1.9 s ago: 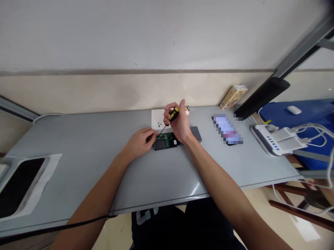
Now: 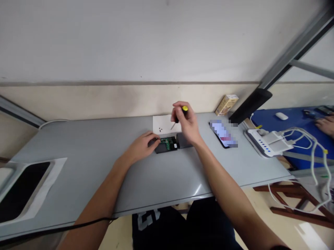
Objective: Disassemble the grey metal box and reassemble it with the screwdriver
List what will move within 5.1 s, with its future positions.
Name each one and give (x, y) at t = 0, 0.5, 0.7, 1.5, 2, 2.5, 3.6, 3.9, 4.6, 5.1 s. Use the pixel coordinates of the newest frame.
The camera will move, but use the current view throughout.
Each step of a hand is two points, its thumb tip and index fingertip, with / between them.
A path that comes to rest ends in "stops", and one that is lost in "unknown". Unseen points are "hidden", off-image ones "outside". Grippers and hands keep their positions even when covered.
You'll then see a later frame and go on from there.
black and yellow screwdriver: (178, 118) (195, 135) (192, 135) (192, 122) (181, 126) (180, 126) (183, 128) (182, 129) (183, 125) (176, 127)
grey metal box cover: (185, 141) (188, 140) (184, 141) (174, 142) (173, 141) (173, 139) (170, 137) stops
left hand: (160, 141)/(162, 140) (159, 153)/(163, 139) (161, 153)/(163, 138) (166, 154)/(169, 137) (165, 152)/(164, 142) (163, 146)/(163, 139) (156, 134)/(161, 136) (157, 141)/(161, 134) (160, 142)/(163, 140) (160, 142)/(163, 142)
right hand: (181, 108)/(175, 106) (193, 146)/(187, 135) (190, 146)/(185, 137) (200, 111)/(191, 114) (186, 120)/(181, 124) (185, 120)/(180, 125) (191, 117)/(185, 125) (189, 118)/(183, 127) (192, 117)/(184, 124) (182, 124)/(177, 125)

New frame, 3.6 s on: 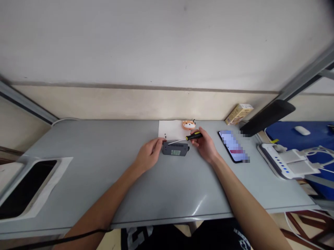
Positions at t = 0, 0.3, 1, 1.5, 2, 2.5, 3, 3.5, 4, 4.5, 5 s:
black and yellow screwdriver: (190, 138) (189, 138) (190, 134) (183, 135) (193, 132) (205, 135) (204, 136) (204, 133) (185, 135) (185, 135) (197, 129)
grey metal box base with circuit board: (175, 149) (176, 149) (177, 149) (176, 150) (176, 150) (179, 152) (181, 151) (180, 149) (185, 152) (185, 153) (182, 151)
grey metal box cover: (175, 146) (176, 146) (177, 146) (177, 146) (177, 147) (180, 148) (181, 150) (179, 147) (184, 151) (184, 151) (181, 150)
left hand: (161, 142)/(166, 143) (162, 149)/(166, 143) (164, 150)/(167, 149) (164, 151)/(167, 151) (164, 151)/(166, 153) (169, 147)/(171, 148) (180, 150)/(186, 148) (180, 152)/(187, 151) (184, 156)/(192, 155) (177, 159)/(190, 155) (175, 148)/(176, 144)
right hand: (199, 126)/(192, 134) (198, 128)/(190, 135) (200, 126)/(191, 132) (189, 133)/(184, 133) (204, 124)/(194, 130) (213, 125)/(208, 132) (210, 126)/(207, 132) (213, 123)/(207, 131) (192, 131)/(186, 133) (192, 131)/(187, 133) (206, 124)/(199, 127)

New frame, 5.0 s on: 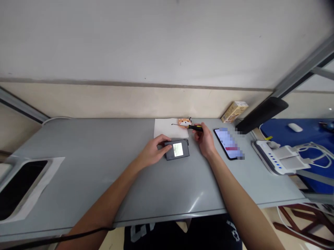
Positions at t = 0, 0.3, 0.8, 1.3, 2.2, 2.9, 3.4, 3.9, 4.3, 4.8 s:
black and yellow screwdriver: (192, 127) (192, 127) (195, 126) (196, 127) (187, 135) (188, 135) (181, 135) (187, 131) (200, 131) (199, 133)
small black screw: hidden (161, 135) (161, 135) (161, 135) hidden hidden (162, 136) (166, 133) (179, 136) hidden
left hand: (170, 146)/(171, 142) (170, 145)/(172, 144) (170, 161)/(174, 146) (168, 145)/(168, 150) (156, 140)/(162, 141) (159, 144)/(167, 143) (146, 135)/(155, 137) (168, 148)/(173, 145) (164, 147)/(169, 145) (170, 148)/(175, 142)
right hand: (201, 122)/(194, 125) (202, 122)/(195, 126) (205, 121)/(197, 125) (206, 121)/(199, 125) (195, 128)/(191, 132) (195, 127)/(192, 131) (187, 129)/(183, 133) (197, 124)/(189, 129) (211, 120)/(206, 128) (208, 122)/(205, 129)

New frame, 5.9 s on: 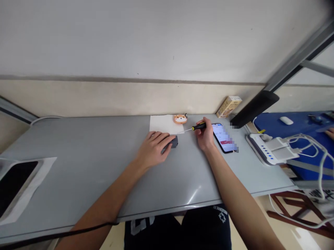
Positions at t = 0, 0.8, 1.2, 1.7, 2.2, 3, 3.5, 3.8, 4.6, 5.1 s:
black and yellow screwdriver: (196, 127) (197, 129) (198, 130) (200, 129) (204, 138) (192, 148) (175, 152) (175, 152) (190, 134) (193, 132)
left hand: (170, 144)/(176, 138) (158, 142)/(162, 138) (159, 137)/(162, 138) (163, 147)/(165, 139) (163, 140)/(163, 136) (162, 140)/(163, 139) (160, 139)/(163, 138) (159, 138)/(163, 139) (162, 138)/(162, 140) (155, 130)/(156, 129)
right hand: (204, 117)/(201, 123) (207, 119)/(199, 126) (209, 120)/(201, 126) (211, 120)/(204, 125) (213, 126)/(205, 137) (195, 136)/(192, 149) (177, 145)/(174, 154) (178, 143)/(174, 153) (199, 124)/(192, 131) (203, 122)/(195, 129)

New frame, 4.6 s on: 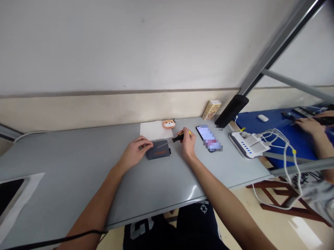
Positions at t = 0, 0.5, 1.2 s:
grey metal box base with circuit board: (158, 151) (158, 151) (157, 160)
grey metal box cover: (158, 149) (158, 150) (157, 158)
left hand: (151, 145)/(152, 146) (145, 137)/(146, 136) (153, 148)/(161, 144)
right hand: (184, 129)/(178, 136) (188, 127)/(182, 133) (191, 126)/(185, 133)

